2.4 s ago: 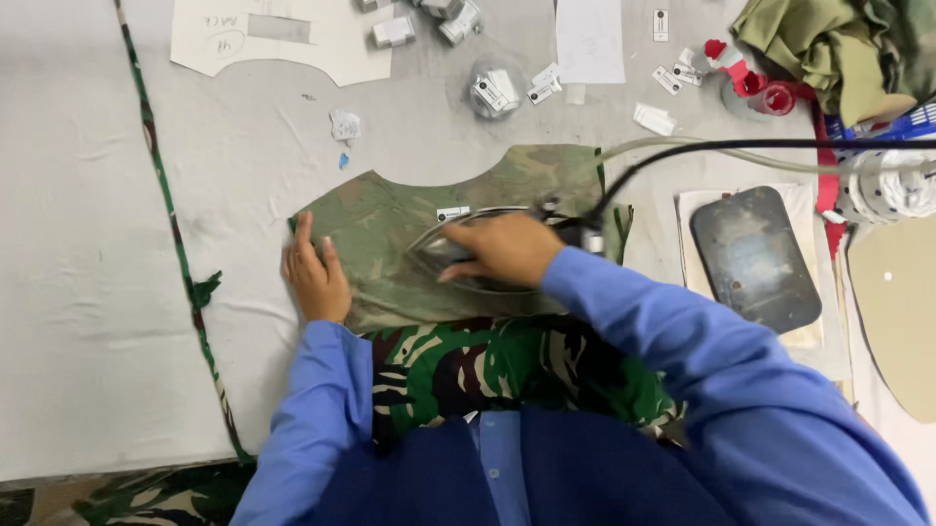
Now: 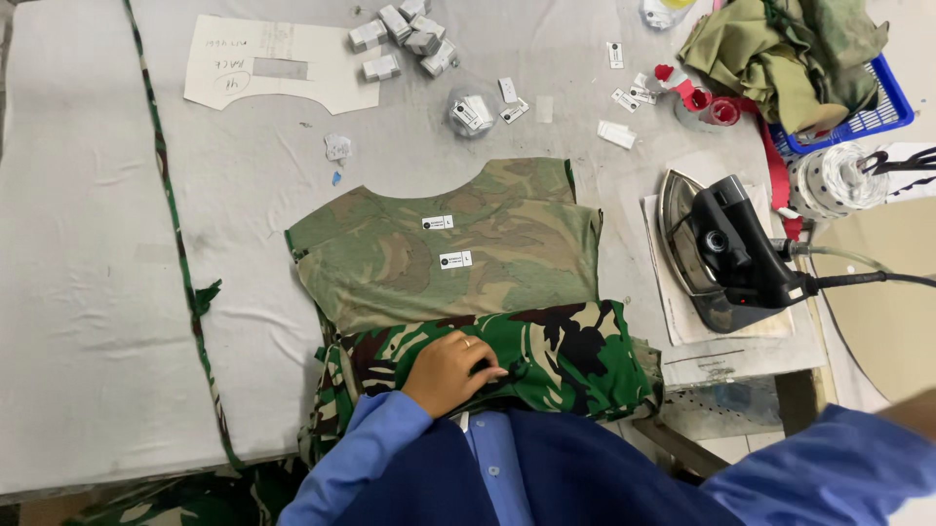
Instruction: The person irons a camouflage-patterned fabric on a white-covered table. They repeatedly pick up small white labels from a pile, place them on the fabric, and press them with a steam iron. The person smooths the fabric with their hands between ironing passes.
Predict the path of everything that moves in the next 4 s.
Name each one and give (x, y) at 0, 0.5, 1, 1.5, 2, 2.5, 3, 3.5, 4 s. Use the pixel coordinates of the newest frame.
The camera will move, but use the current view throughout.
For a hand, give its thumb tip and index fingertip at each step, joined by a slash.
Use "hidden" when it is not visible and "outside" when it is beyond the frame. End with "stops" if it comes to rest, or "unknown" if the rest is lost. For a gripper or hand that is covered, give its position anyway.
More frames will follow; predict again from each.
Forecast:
camouflage fabric panel: (490, 358) (491, 360) (492, 378) (482, 371) (461, 269) (462, 265) (461, 267) (458, 267) (456, 274)
left hand: (502, 371)/(490, 367) (487, 396)/(487, 371) (483, 416)/(483, 394) (390, 395)/(405, 374) (364, 240)/(357, 243) (358, 238)/(354, 239) (377, 238)/(360, 244) (508, 303)/(506, 266) (494, 284)/(483, 252)
right hand: (930, 260)/outside (515, 378)/(513, 375) (515, 410)/(520, 411) (560, 367)/(549, 357) (551, 209)/(553, 201) (568, 214)/(576, 211) (541, 218)/(560, 220) (520, 221)/(519, 204) (496, 245)/(493, 209)

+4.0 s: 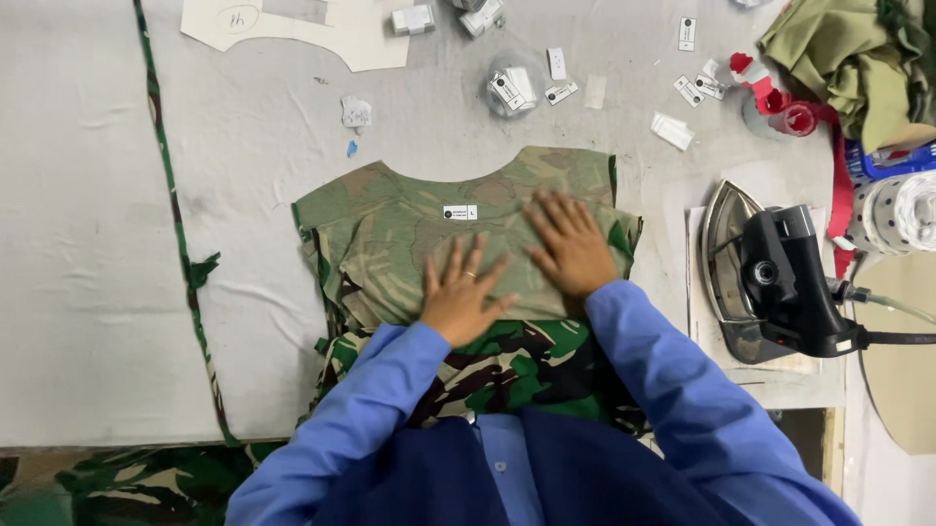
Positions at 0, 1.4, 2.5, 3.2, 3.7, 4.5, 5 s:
black steam iron: (778, 275) (778, 275) (778, 275) (447, 266) (768, 286) (778, 292) (778, 292)
camouflage fabric panel: (505, 368) (505, 368) (505, 368) (505, 368) (505, 368) (485, 363) (486, 266)
left hand: (518, 295)/(508, 254) (461, 264)/(409, 211) (426, 247)/(378, 209) (313, 240)/(307, 224) (319, 241)/(316, 229) (444, 368)/(455, 360) (376, 221)/(369, 221)
right hand: (523, 247)/(524, 205) (496, 255)/(518, 240) (729, 209)/(777, 196) (398, 308)/(410, 257) (759, 227)/(790, 239) (498, 382)/(512, 366) (590, 212)/(596, 209)

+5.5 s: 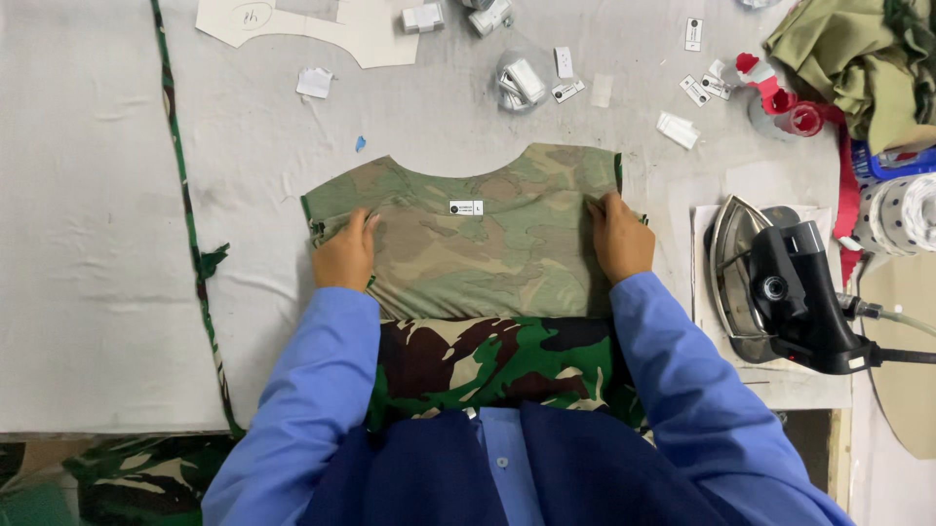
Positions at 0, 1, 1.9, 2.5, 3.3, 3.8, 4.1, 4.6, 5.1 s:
black steam iron: (784, 289) (784, 289) (784, 289) (784, 289) (784, 289) (784, 289) (784, 289) (768, 286) (451, 250)
small white label: hidden hidden (515, 81) (521, 97) (476, 246) stops
left hand: (376, 221)/(363, 216) (524, 318)/(513, 301) (432, 248)/(405, 205) (453, 270)/(427, 218) (460, 254)/(399, 204) (465, 259)/(399, 204) (465, 258)/(402, 205) (365, 232)/(351, 204) (325, 227)/(325, 226)
right hand: (594, 208)/(606, 210) (535, 302)/(545, 301) (524, 94)/(528, 82) (528, 102)/(532, 89) (490, 253)/(526, 234) (491, 254)/(526, 234) (494, 254)/(526, 234) (772, 230)/(799, 213) (393, 276)/(394, 235)

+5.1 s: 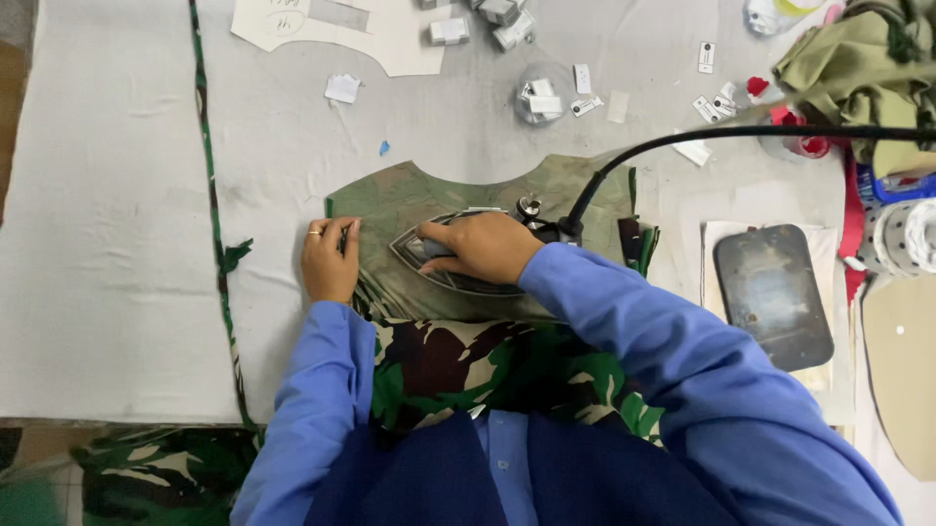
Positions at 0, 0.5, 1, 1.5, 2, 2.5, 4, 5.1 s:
black steam iron: (480, 251) (777, 294) (794, 305) stops
camouflage fabric panel: (497, 368) (497, 368) (506, 372) (510, 375) (513, 380) (509, 266) (500, 268) (500, 268)
left hand: (355, 224)/(354, 224) (355, 224)/(354, 223) (498, 363)/(486, 352) (505, 398)/(502, 379) (413, 388)/(422, 382) (410, 233)/(406, 216) (456, 255)/(440, 208) (478, 262)/(440, 219)
right hand: (425, 274)/(426, 234) (774, 239)/(799, 227) (505, 403)/(512, 388) (532, 389)/(532, 384) (619, 390)/(613, 374) (603, 216)/(611, 220) (556, 231)/(585, 191) (517, 256)/(545, 248)

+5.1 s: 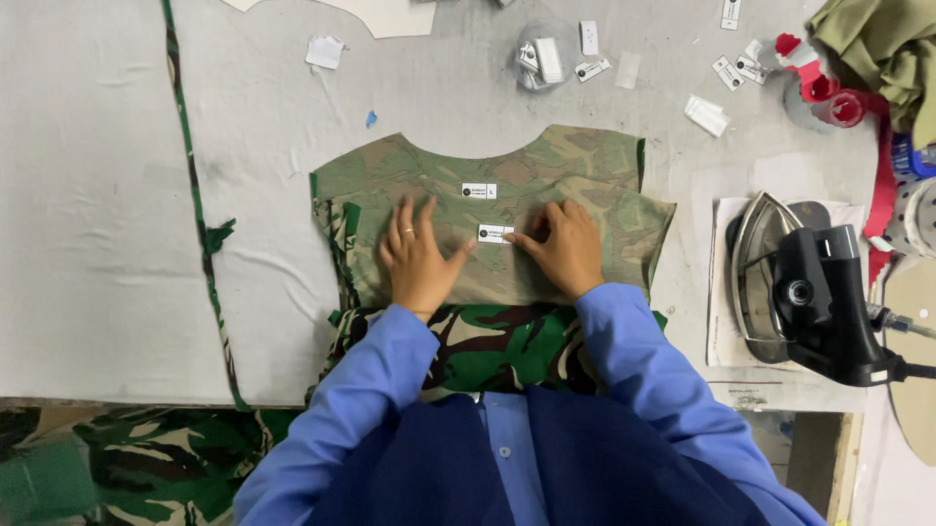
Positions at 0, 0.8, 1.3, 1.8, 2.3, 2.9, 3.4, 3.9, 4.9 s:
black steam iron: (807, 292) (807, 292) (793, 278) (470, 236) (800, 284) (808, 285) stops
camouflage fabric panel: (505, 348) (505, 348) (505, 348) (505, 348) (505, 348) (505, 348) (493, 349) (498, 344) (492, 249)
left hand: (470, 246)/(430, 201) (477, 246)/(423, 191) (376, 206)/(362, 193) (337, 202)/(326, 183) (343, 212)/(330, 190) (454, 337)/(460, 320) (471, 359)/(467, 347) (496, 365)/(482, 332) (394, 191)/(376, 191)
right hand: (512, 239)/(543, 230) (510, 239)/(545, 234) (789, 229)/(831, 241) (417, 266)/(442, 220) (808, 231)/(830, 249) (495, 374)/(505, 368) (496, 394)/(508, 373) (536, 335)/(528, 324) (625, 186)/(630, 184)

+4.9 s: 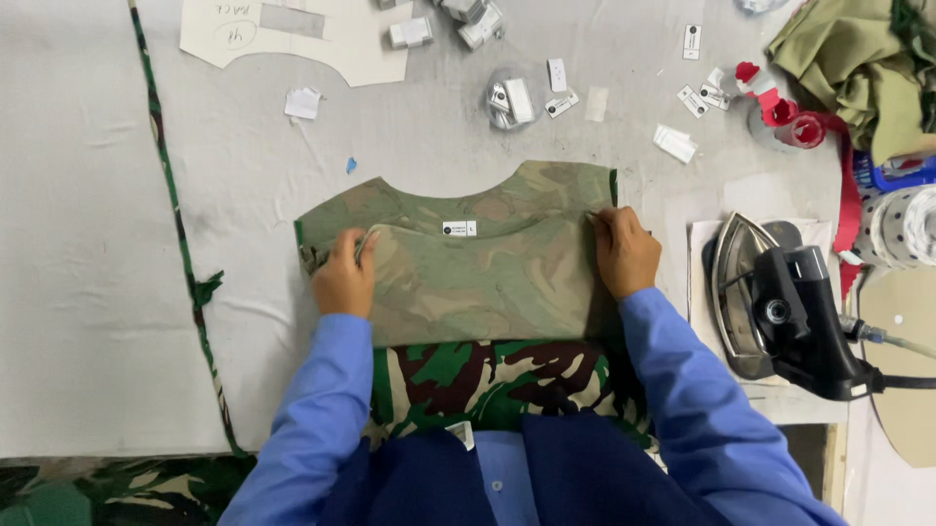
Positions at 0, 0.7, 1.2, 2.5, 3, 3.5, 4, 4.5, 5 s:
black steam iron: (787, 310) (787, 310) (787, 310) (787, 310) (787, 310) (613, 276) (593, 282) (814, 346) (802, 367)
small white label: hidden hidden (501, 94) (476, 272) stops
left hand: (375, 239)/(357, 239) (449, 295)/(434, 245) (445, 290)/(427, 240) (457, 285)/(391, 235) (440, 274)/(388, 231) (369, 267)/(356, 238) (398, 329)/(398, 308) (472, 385)/(470, 354) (472, 391)/(472, 380)
right hand: (598, 221)/(603, 218) (526, 112)/(524, 107) (517, 97)/(521, 94) (490, 274)/(522, 266) (640, 258)/(678, 239) (575, 282)/(600, 245) (548, 271)/(575, 237) (731, 278)/(786, 239) (488, 429)/(508, 401)

